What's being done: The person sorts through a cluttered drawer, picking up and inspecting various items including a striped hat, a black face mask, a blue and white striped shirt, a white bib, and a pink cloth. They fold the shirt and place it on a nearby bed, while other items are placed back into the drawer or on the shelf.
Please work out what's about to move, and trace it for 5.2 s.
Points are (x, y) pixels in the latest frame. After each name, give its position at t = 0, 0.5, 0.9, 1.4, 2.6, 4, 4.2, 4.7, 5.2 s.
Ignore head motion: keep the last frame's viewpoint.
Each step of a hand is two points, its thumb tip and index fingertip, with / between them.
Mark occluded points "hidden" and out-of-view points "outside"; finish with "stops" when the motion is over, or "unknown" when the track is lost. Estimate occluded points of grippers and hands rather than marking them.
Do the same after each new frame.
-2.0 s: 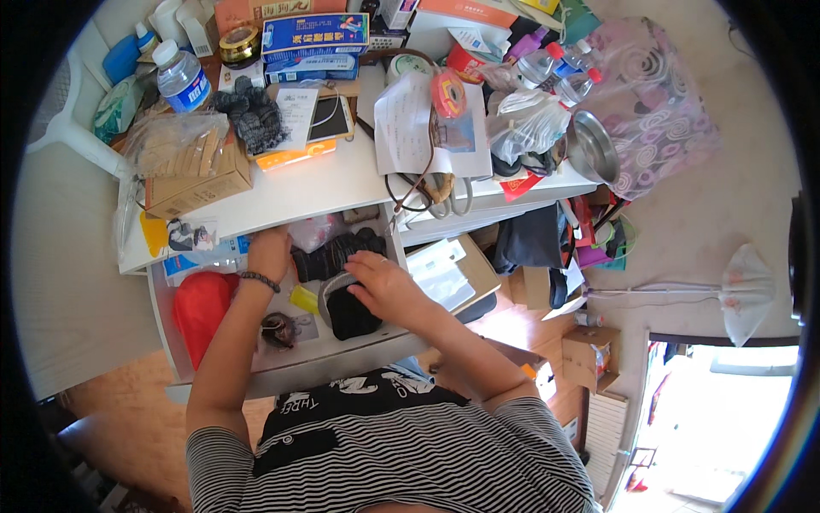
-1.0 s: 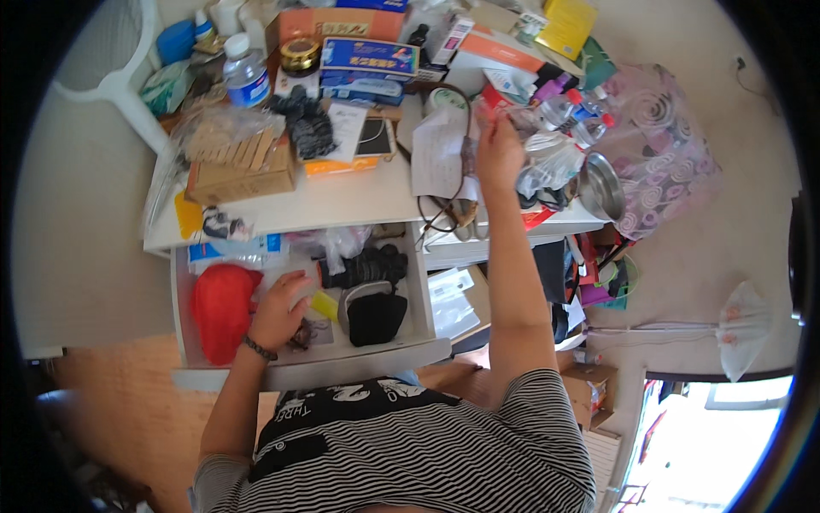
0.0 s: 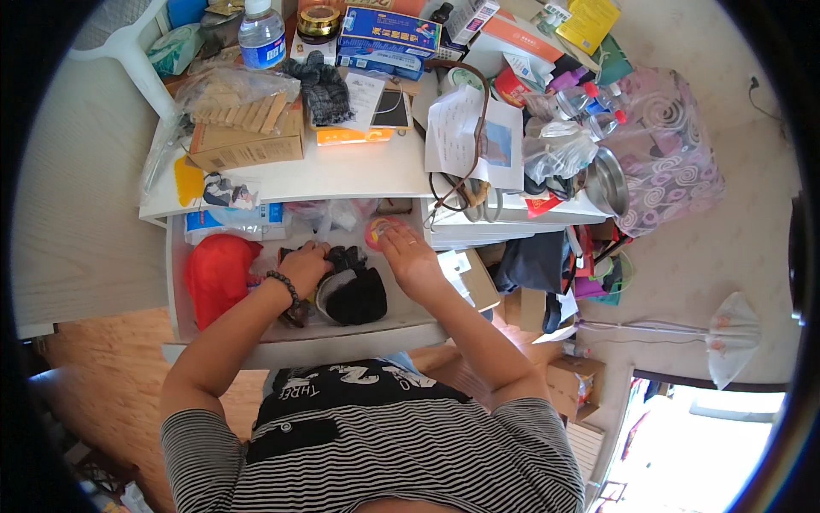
dark striped knit glove: (322, 88) (322, 88) (322, 88) (322, 88) (322, 88) (322, 88) (322, 88) (325, 85) (368, 273)
long pink and white tag with string: (363, 100) (363, 100) (363, 100) (368, 102) (406, 90) (399, 294) (399, 298) (387, 300) (387, 300)
left hand: (321, 276)/(329, 267) (331, 295)/(342, 280) (337, 272)/(344, 251) (331, 287)/(336, 269) (342, 257)/(348, 241) (339, 304)/(349, 298) (347, 305)/(354, 292) (335, 311)/(340, 292) (314, 268)/(310, 255)
right hand: (395, 253)/(385, 236) (380, 264)/(376, 247) (391, 117)/(400, 101) (398, 85)/(408, 87) (482, 44)/(472, 51) (391, 279)/(379, 273) (395, 278)/(386, 267) (351, 74)/(361, 70) (379, 235)/(373, 224)

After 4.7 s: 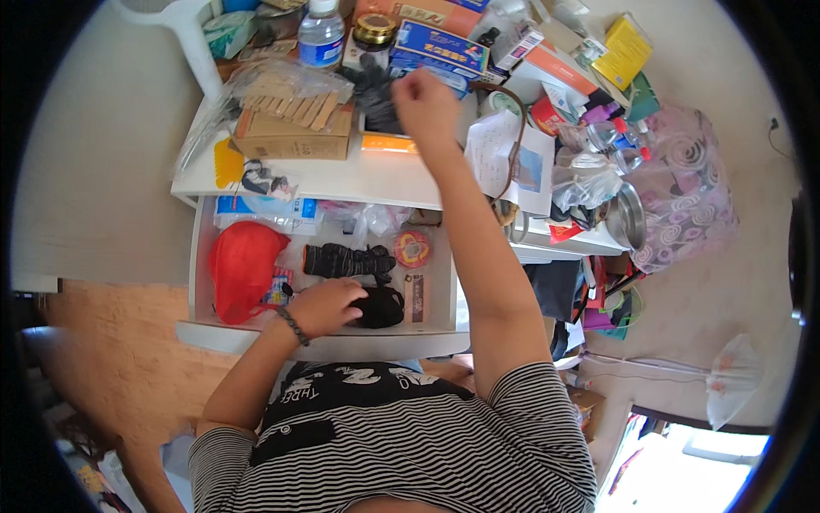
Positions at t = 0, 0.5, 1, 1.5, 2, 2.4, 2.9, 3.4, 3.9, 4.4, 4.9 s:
dark striped knit glove: (348, 262) (356, 263) (339, 267) (337, 270) (332, 267) (325, 266) (328, 261) (332, 263) (332, 263) hidden hidden
dark striped knit glove: (375, 92) (396, 279) (356, 262) (352, 261) (344, 261) (344, 260) (344, 255) (347, 256) (347, 256) hidden hidden
clear bag of wooden clothespins: (291, 99) (291, 99) (291, 99) (291, 99) (291, 99) (291, 99) (291, 99) (278, 97) (294, 199) (345, 249) (347, 257)
left hand: (355, 313)/(363, 295) (338, 268)/(336, 256) (342, 253)/(344, 252) (343, 264)/(347, 263) (324, 258)/(335, 251) (328, 248)/(336, 240) (314, 250)/(315, 245) (331, 268)/(323, 264) (286, 204)/(304, 173) (318, 251)/(325, 230) (317, 240)/(326, 227)
right hand: (401, 85)/(409, 83) (409, 243)/(404, 233) (360, 254)/(356, 248) (348, 260)/(348, 250) (363, 275)/(363, 267) (352, 287)/(352, 277) (359, 276)/(358, 262) (305, 125)/(323, 89) (333, 230)/(346, 216) (390, 249)/(413, 212) (411, 244)/(421, 237)

